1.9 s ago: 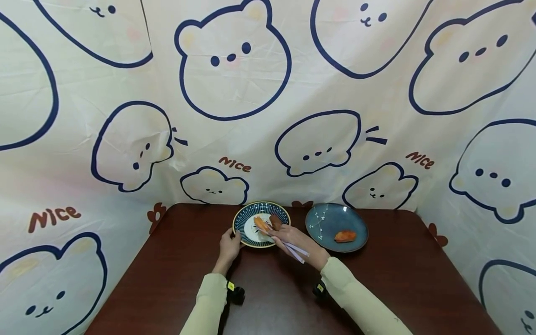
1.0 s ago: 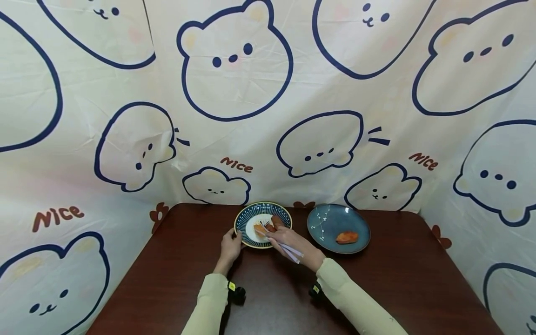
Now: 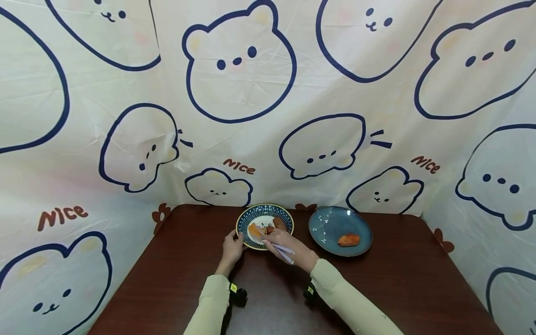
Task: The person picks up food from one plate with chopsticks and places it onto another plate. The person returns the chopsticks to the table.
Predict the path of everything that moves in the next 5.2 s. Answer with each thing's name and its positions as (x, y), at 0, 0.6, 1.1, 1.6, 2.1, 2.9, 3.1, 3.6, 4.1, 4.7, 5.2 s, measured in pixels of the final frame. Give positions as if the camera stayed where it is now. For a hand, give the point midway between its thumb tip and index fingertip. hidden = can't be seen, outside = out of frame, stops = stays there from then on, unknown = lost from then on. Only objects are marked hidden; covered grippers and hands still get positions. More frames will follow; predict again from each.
pair of lavender chopsticks: (275, 246) (299, 238) (344, 239) (379, 247) (382, 247) (370, 248) (367, 246) (368, 243) (364, 245) stops
right hand: (256, 241) (284, 239) (323, 237) (357, 242) (361, 243) (353, 249) (353, 247) (356, 244) (349, 244) (347, 241) (346, 239)

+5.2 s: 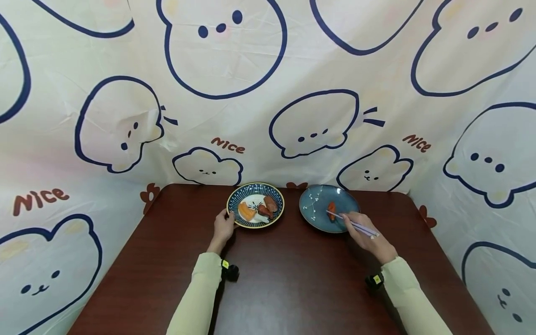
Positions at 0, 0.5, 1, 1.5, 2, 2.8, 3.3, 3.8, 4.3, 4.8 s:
pair of lavender chopsticks: (353, 223) (351, 224) (351, 223) (350, 222) (350, 221) (346, 222) (343, 223) (337, 221) (331, 220) (324, 217)
reddish-orange chicken wing: (332, 211) (330, 212) (330, 209) (330, 207) (330, 205) (327, 201) (324, 198) (318, 196) (311, 193) (303, 189)

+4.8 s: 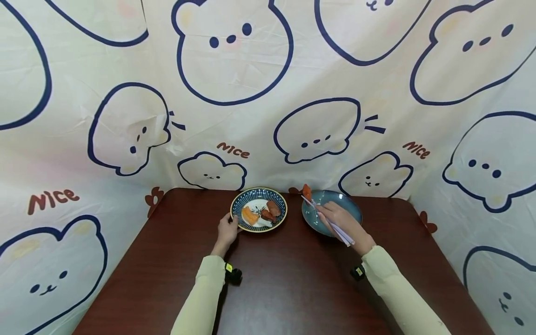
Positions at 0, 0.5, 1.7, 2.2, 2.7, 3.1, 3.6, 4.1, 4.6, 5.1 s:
pair of lavender chopsticks: (327, 221) (320, 219) (304, 221) (294, 220) (289, 220) (286, 220) (283, 220) (280, 218) stops
reddish-orange chicken wing: (307, 194) (299, 193) (284, 197) (274, 197) (269, 198) (267, 199) (265, 200) (263, 204) stops
right hand: (309, 212) (302, 211) (286, 213) (277, 213) (272, 214) (269, 214) (266, 214) stops

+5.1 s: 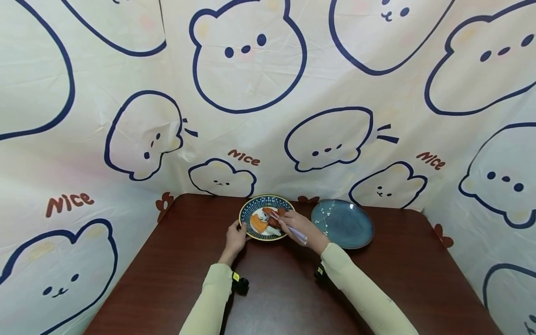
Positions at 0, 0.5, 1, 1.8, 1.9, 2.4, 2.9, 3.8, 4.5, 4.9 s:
pair of lavender chopsticks: (286, 226) (285, 224) (284, 224) (315, 225) (323, 224) (375, 228) (388, 244) (375, 247) (377, 249) (386, 254)
right hand: (273, 224) (272, 222) (271, 221) (295, 219) (304, 219) (357, 221) (374, 237) (374, 245) (373, 255) (380, 255)

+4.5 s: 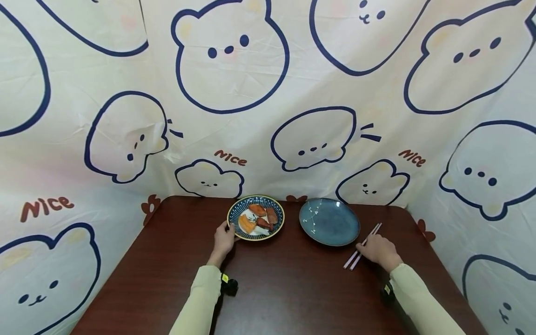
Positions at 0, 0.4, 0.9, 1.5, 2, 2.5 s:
pair of lavender chopsticks: (363, 246) (372, 250) (381, 250) stops
right hand: (359, 251) (366, 251) (375, 253) stops

